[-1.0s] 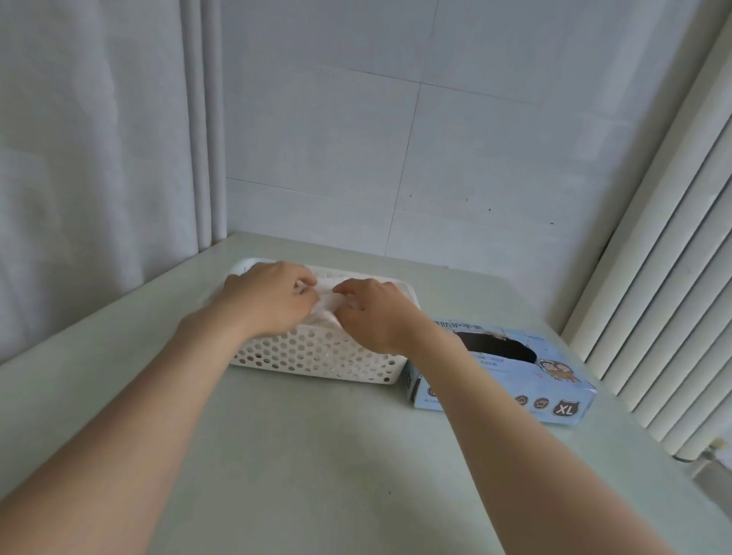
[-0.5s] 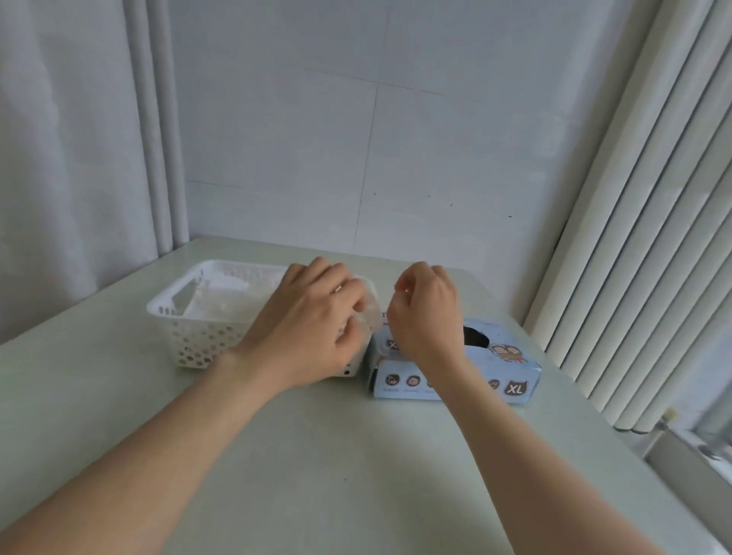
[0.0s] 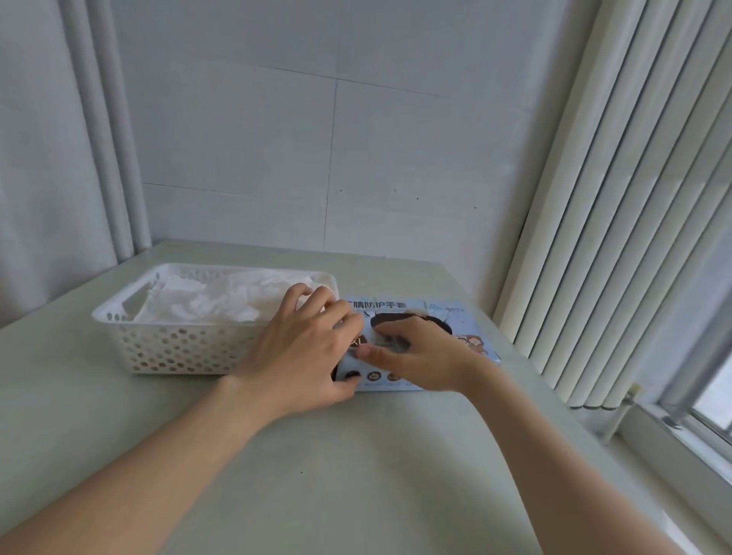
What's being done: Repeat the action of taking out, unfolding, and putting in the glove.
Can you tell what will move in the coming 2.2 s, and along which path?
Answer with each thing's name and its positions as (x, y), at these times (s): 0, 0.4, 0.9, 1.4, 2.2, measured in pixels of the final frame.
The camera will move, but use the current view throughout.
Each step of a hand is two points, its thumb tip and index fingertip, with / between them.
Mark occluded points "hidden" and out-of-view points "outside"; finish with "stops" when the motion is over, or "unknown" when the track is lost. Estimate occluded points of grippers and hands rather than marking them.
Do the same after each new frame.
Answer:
light blue glove box: (414, 343) (444, 304) (425, 315) (421, 319) (426, 346)
left hand: (355, 381)/(342, 345) (366, 377)/(356, 287) (353, 372)/(362, 270) (342, 369)/(378, 286) (342, 345)/(334, 294)
right hand: (353, 347)/(388, 361) (388, 340)/(415, 339) (399, 343)/(395, 343) (516, 308)/(502, 290) (396, 329)/(403, 316)

